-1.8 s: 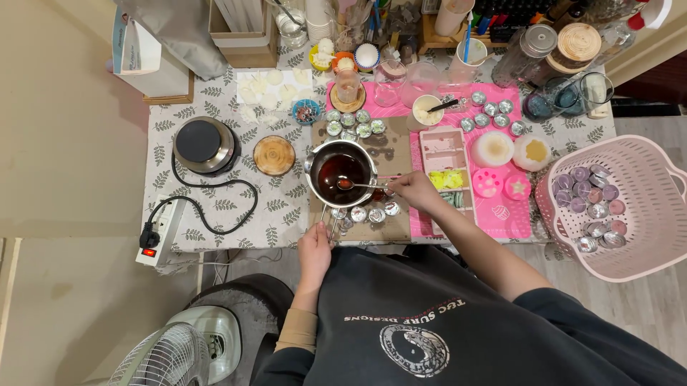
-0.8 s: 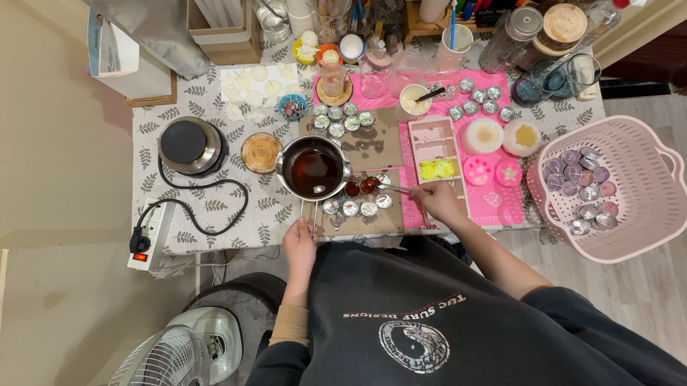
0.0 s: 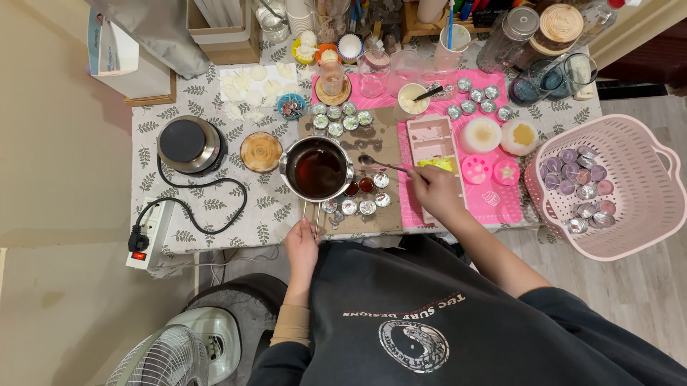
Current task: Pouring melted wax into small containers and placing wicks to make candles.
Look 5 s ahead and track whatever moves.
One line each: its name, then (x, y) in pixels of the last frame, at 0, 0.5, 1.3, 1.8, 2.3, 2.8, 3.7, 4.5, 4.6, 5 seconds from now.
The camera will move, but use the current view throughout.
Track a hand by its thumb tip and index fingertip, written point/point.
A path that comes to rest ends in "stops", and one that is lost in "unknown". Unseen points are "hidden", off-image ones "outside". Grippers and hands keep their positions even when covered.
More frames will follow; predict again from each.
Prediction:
long metal spoon: (388, 166) (356, 174) (360, 176) (382, 177) (390, 185) (390, 173) (346, 181) (373, 175) (380, 177) (395, 185)
right hand: (410, 172)/(412, 172) (372, 174)/(375, 175) (386, 176)/(385, 179) (408, 178)/(405, 182) (411, 187)/(410, 190) (410, 178)/(412, 178) (367, 175)/(370, 178) (400, 174)/(400, 179) (406, 176)/(407, 181) (414, 184)/(413, 189)

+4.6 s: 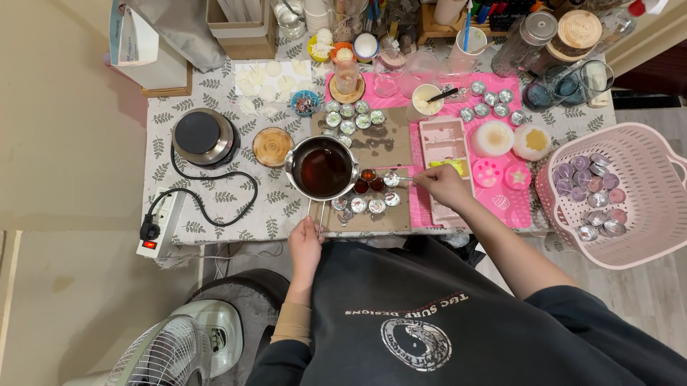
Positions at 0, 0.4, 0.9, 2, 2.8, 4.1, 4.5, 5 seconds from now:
steel melting pot with wire handle: (322, 168) (320, 169) (320, 170) (337, 173) (336, 170) (324, 170) (333, 169) (341, 170)
long metal spoon: (390, 177) (404, 186) (400, 183) (367, 177) (375, 176) (400, 183) (383, 172) (369, 182)
left hand: (308, 216)/(320, 230) (305, 217)/(317, 231) (306, 218)/(319, 232) (319, 221)/(327, 235) (317, 219)/(327, 231) (308, 219)/(321, 233) (316, 219)/(327, 232) (321, 219)/(330, 233)
right hand: (415, 178)/(416, 183) (423, 186)/(422, 191) (418, 189)/(422, 191) (384, 173)/(388, 175) (402, 175)/(404, 181) (420, 190)/(420, 189) (408, 177)/(408, 176) (387, 179)/(388, 178)

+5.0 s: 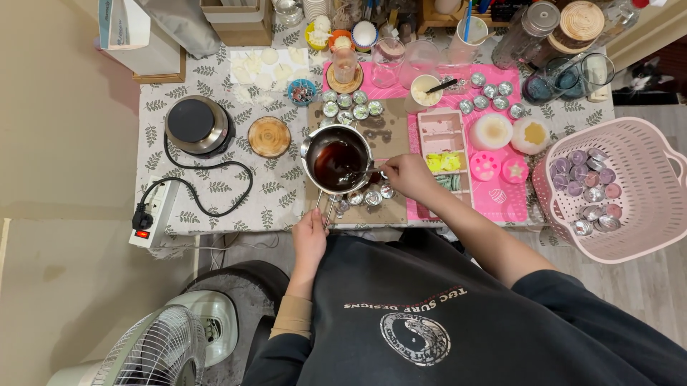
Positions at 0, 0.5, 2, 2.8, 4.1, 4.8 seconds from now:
steel melting pot with wire handle: (337, 160) (335, 158) (325, 158) (335, 159) (333, 154) (319, 153)
long metal spoon: (365, 172) (366, 171) (395, 160) (365, 164) (404, 165) (404, 173)
left hand: (317, 209)/(325, 223) (315, 207)/(325, 221) (307, 207)/(318, 219) (314, 207)/(323, 222) (315, 200)/(326, 214) (304, 202)/(315, 216)
right hand: (383, 169)/(384, 168) (393, 169)/(393, 173) (417, 168)/(418, 166) (384, 164)/(388, 166) (428, 171)/(425, 176) (422, 179)/(425, 182)

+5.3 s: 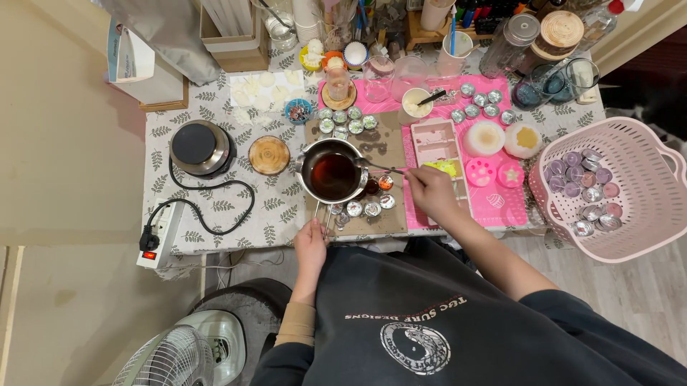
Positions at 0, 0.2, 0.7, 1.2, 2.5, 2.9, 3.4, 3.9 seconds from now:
steel melting pot with wire handle: (332, 170) (338, 172) (342, 174) (334, 171) (321, 170) (334, 170) (345, 168) (347, 167)
long metal spoon: (382, 168) (366, 175) (366, 184) (373, 177) (395, 178) (370, 172) (367, 181) (380, 179)
right hand: (408, 175)/(408, 172) (386, 177)/(387, 176) (383, 180)/(387, 183) (399, 179)/(399, 186) (419, 182)/(419, 187) (393, 175)/(393, 173) (391, 177)/(393, 178) (407, 178)/(407, 186)

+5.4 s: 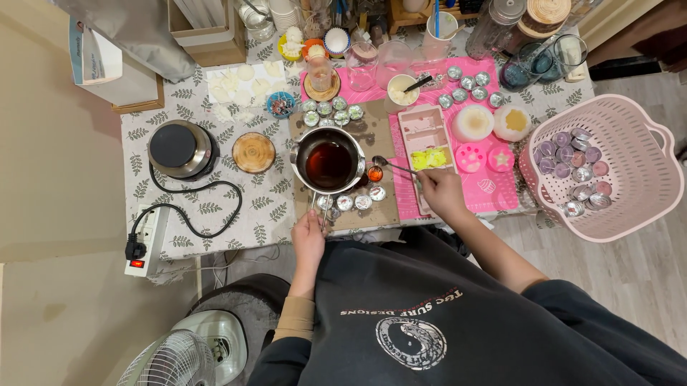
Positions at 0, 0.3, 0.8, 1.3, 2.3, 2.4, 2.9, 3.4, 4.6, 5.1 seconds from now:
steel melting pot with wire handle: (328, 160) (336, 161) (342, 163) (342, 161) (323, 161) (323, 161) (327, 163) (337, 164) (323, 159) (316, 161)
long metal spoon: (398, 167) (381, 165) (369, 175) (370, 173) (399, 176) (400, 175) (394, 163) (366, 172) (393, 171) (396, 177)
right hand: (420, 173)/(421, 174) (406, 171)/(407, 171) (389, 174)/(389, 178) (396, 174)/(395, 182) (420, 179)/(419, 186) (418, 179)/(419, 186) (415, 172)/(416, 173) (386, 174)/(387, 173) (418, 175)/(415, 180) (417, 181)/(418, 184)

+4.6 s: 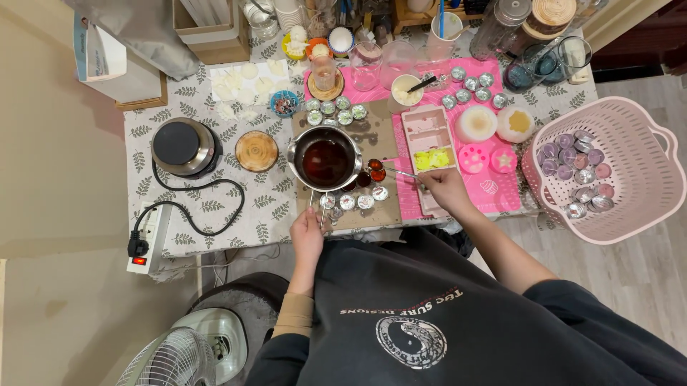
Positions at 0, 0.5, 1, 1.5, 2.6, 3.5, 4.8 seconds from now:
steel melting pot with wire handle: (325, 159) (319, 160) (325, 162) (340, 161) (329, 160) (321, 161) (340, 165)
long metal spoon: (395, 172) (398, 177) (398, 168) (369, 168) (387, 168) (397, 175) (362, 175)
right hand: (420, 176)/(417, 180) (419, 182)/(420, 184) (421, 174)/(423, 178) (389, 171)/(391, 172) (413, 173)/(412, 178) (416, 183)/(416, 183) (385, 174)/(385, 178)

